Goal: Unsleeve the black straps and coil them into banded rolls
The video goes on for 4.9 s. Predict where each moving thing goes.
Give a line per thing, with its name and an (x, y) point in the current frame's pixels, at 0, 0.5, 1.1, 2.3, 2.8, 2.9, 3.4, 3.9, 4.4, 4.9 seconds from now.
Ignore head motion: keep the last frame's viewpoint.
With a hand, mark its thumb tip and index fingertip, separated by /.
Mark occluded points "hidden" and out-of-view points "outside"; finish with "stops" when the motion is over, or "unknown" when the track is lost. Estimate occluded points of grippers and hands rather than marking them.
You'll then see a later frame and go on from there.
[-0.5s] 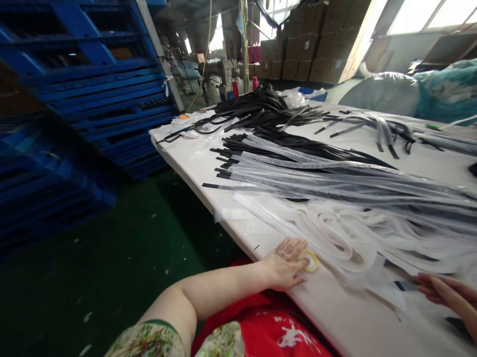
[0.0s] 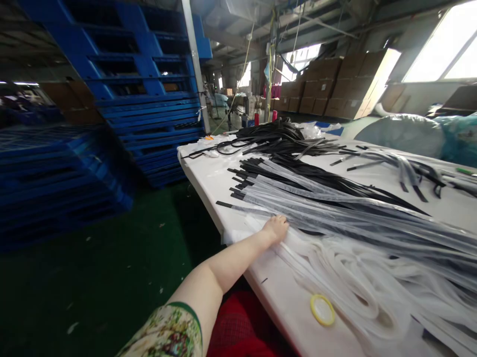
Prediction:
clear plastic sleeve: (289, 248) (311, 275) (285, 307) (222, 276) (174, 273) (164, 272) (116, 270) hidden hidden hidden
clear plastic sleeve: hidden hidden hidden hidden hidden hidden hidden (279, 251) (289, 243) (285, 243)
left hand: (284, 228)/(285, 229) (299, 261)/(303, 258) (271, 282)/(280, 280) (149, 257)/(151, 252) unknown

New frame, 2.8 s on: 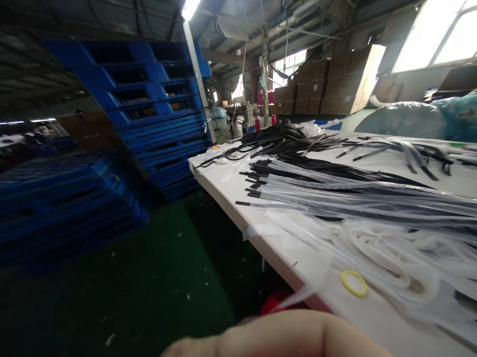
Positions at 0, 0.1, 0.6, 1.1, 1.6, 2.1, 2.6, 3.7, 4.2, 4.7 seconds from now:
clear plastic sleeve: (217, 258) (208, 259) (168, 260) hidden hidden hidden hidden hidden hidden hidden
clear plastic sleeve: hidden hidden hidden (304, 234) (310, 230) (307, 228) (293, 214) (190, 237) (253, 301) (245, 271)

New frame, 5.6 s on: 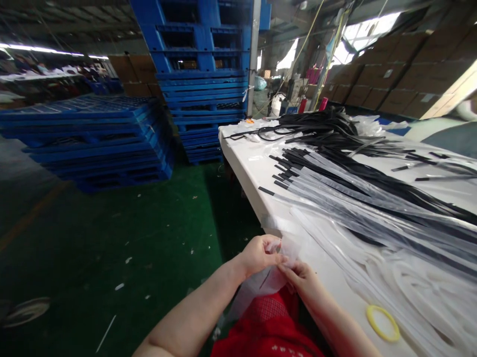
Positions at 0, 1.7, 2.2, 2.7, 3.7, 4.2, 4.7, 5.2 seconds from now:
clear plastic sleeve: (279, 260) hidden hidden (303, 241) (270, 322) (257, 302) (261, 316) (269, 319)
black strap: hidden hidden hidden (341, 174) (350, 254) (368, 285) (375, 291) (357, 283)
right hand: (277, 267)/(279, 283) (355, 181)/(354, 181) (333, 182)/(334, 184) (333, 173)/(335, 178) (296, 274)/(289, 281) (352, 271)/(338, 278) (367, 278)/(353, 283) (323, 283)/(315, 292)

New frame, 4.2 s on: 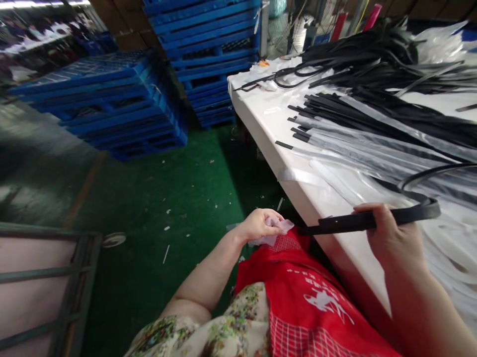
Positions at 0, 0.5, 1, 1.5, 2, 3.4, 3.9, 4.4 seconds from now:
clear plastic sleeve: (276, 230) (279, 239) (286, 242) (289, 234) (312, 232) (320, 242) (326, 243) (332, 244)
black strap: (395, 215) (403, 218) (381, 214) (372, 219) (362, 211) (366, 218) hidden hidden
left hand: (288, 235)/(285, 225) (296, 246)/(291, 239) (305, 246)/(302, 239) (297, 223)/(295, 222) (316, 252)/(309, 254) (326, 246)/(317, 252) unknown
right hand: (379, 203)/(360, 212) (398, 206)/(377, 214) (343, 214)/(332, 223) (332, 219)/(325, 229) (332, 216)/(326, 223) (346, 224)/(331, 226) unknown

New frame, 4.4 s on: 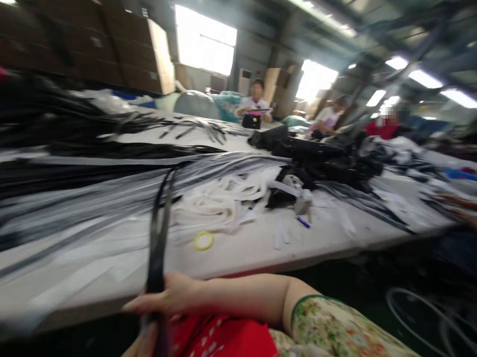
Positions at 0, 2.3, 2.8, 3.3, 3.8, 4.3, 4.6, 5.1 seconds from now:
clear plastic sleeve: (153, 332) hidden hidden hidden hidden hidden outside hidden
black strap: hidden hidden hidden (73, 244) hidden hidden outside hidden

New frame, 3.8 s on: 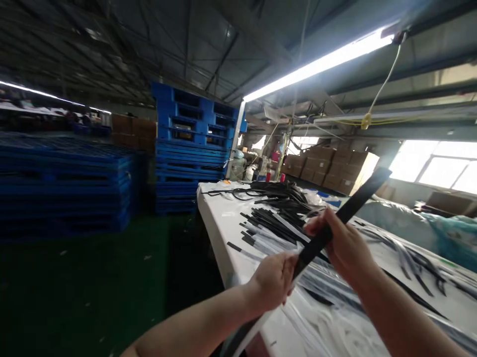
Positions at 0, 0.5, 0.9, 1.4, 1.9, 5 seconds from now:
clear plastic sleeve: (250, 332) (265, 332) (267, 340) (270, 327) (270, 317) hidden
black strap: (320, 241) (339, 244) (336, 251) (319, 254) (275, 305) hidden
left hand: (297, 254)/(293, 279) (319, 251)/(314, 266) (320, 253)/(317, 272) (321, 238)/(322, 255) (313, 219)/(316, 239) outside
right hand: (322, 213)/(317, 228) (408, 174)/(378, 188) (392, 176)/(371, 188) (355, 183)/(348, 177) (316, 210)/(307, 211) outside

